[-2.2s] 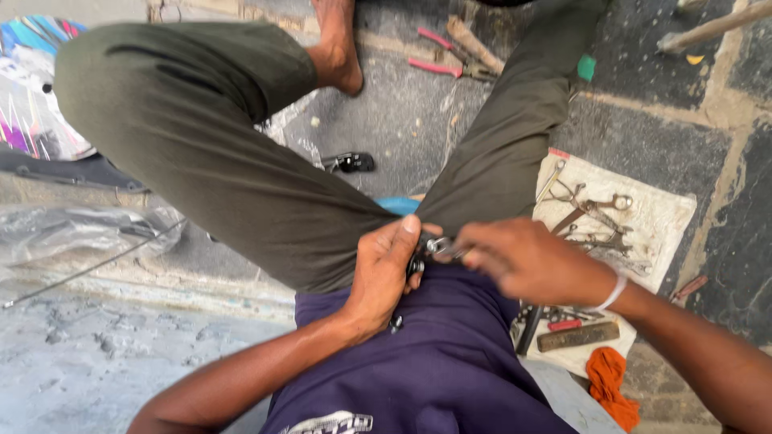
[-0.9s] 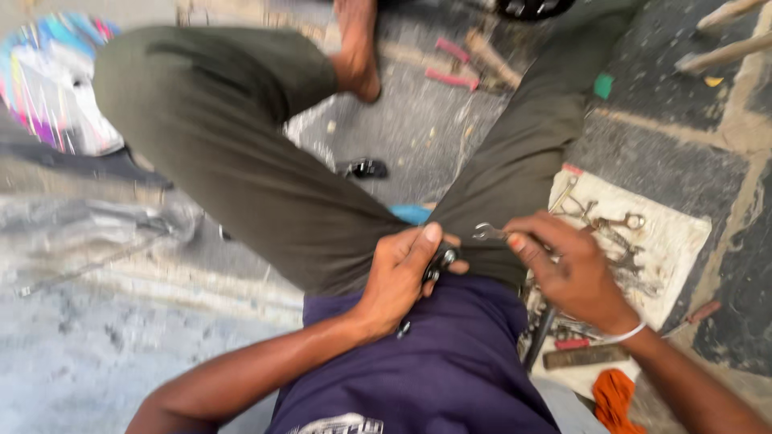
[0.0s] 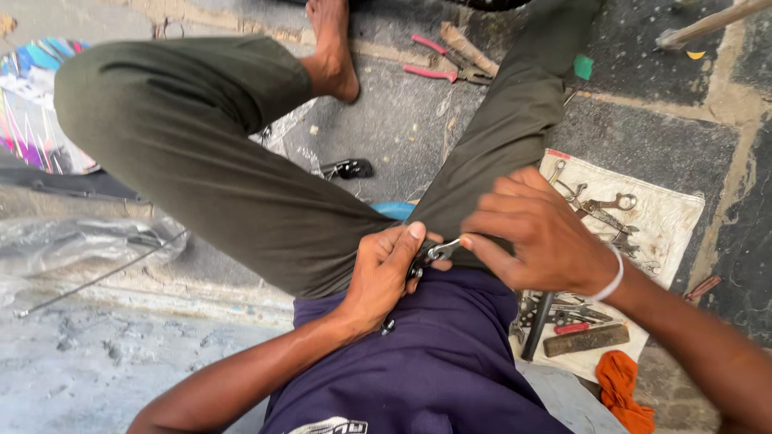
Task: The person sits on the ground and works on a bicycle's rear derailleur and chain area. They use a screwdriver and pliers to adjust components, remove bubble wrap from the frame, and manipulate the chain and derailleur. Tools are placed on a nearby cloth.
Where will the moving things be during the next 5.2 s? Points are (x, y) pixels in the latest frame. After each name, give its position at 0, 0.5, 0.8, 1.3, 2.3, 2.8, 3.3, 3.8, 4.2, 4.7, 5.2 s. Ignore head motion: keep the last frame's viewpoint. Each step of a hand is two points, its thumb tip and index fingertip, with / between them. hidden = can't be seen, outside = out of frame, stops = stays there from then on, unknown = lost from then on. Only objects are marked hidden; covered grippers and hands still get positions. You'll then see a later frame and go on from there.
black bicycle brake caliper: (419, 263) (419, 266) (414, 263) (414, 262) (416, 265) (353, 250) (402, 238) (409, 248) (415, 260) (415, 251) (414, 259)
small flat silver spanner: (449, 246) (448, 250) (448, 255) (444, 242) (449, 252) (409, 217) (424, 206) (429, 248) (430, 252) (418, 212) (432, 230)
left hand: (418, 225)/(442, 246) (423, 225)/(444, 251) (414, 222)/(437, 241) (419, 219)/(443, 242) (421, 223)/(443, 241) (336, 184)/(371, 203) (392, 211)/(414, 229) (407, 206)/(427, 233) (412, 222)/(425, 249) (416, 209)/(431, 239) (409, 226)/(430, 224)
right hand: (473, 250)/(478, 240) (466, 246)/(475, 240) (459, 250)/(461, 247) (453, 245)/(461, 231) (452, 245)/(474, 238) (420, 214)/(412, 229) (442, 222)/(422, 227) (436, 259)/(430, 277) (443, 269)/(453, 272) (411, 236)/(416, 216) (431, 239)/(436, 227)

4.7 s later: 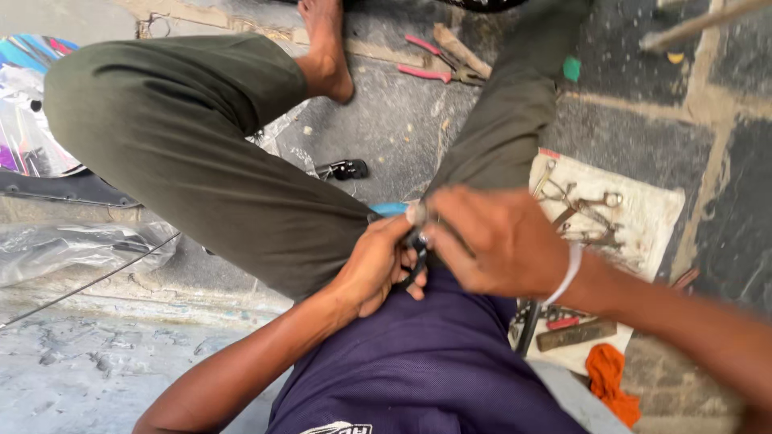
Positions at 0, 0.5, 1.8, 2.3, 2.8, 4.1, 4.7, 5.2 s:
black bicycle brake caliper: (416, 253) (416, 261) (417, 254) (412, 281) (422, 259) (418, 286) (417, 265) (417, 268)
small flat silver spanner: (425, 215) (436, 232) (460, 213) (468, 221) (475, 229) hidden (452, 254) (447, 244)
left hand: (417, 211)/(432, 240) (410, 228)/(431, 226) (407, 209)/(433, 231) (416, 228)/(424, 250) (414, 221)/(440, 241) (417, 237)/(431, 260) (410, 227)/(433, 239) (411, 223)/(436, 238)
right hand: (418, 239)/(423, 219) (433, 241)/(438, 229) (460, 229)/(453, 216) (449, 256)/(446, 245) (473, 241)/(471, 231) (449, 266)/(446, 250) (466, 254)/(467, 246) (450, 241)/(455, 230)

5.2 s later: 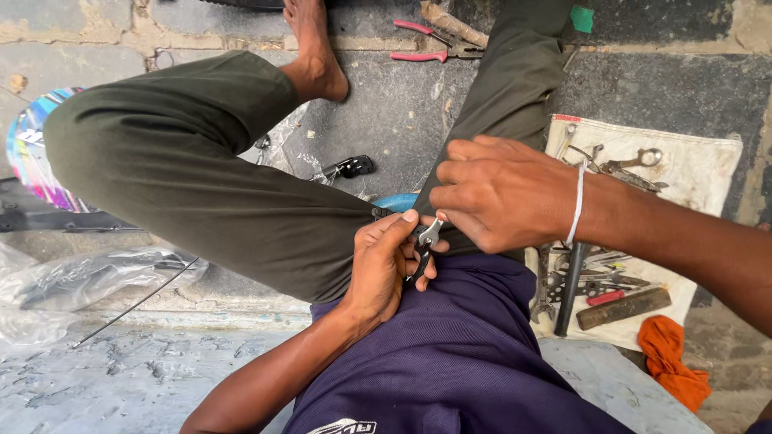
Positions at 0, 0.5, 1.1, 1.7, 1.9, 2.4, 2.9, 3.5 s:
black bicycle brake caliper: (421, 257) (422, 252) (424, 253) (390, 227) (373, 167) (397, 92) (392, 100) (382, 101)
small flat silver spanner: (432, 230) (434, 224) (434, 229) (434, 61) (421, 108) stops
left hand: (409, 212)/(438, 224) (410, 210)/(440, 226) (411, 213)/(438, 227) (395, 261)/(392, 242) (375, 163)/(388, 158) (395, 80)/(406, 85) (385, 88)/(403, 93) (373, 88)/(394, 91)
right hand: (448, 226)/(452, 214) (457, 227)/(450, 208) (445, 230)/(451, 217) (438, 74)/(443, 67) (423, 77)/(428, 79) (424, 85)/(416, 84) outside outside

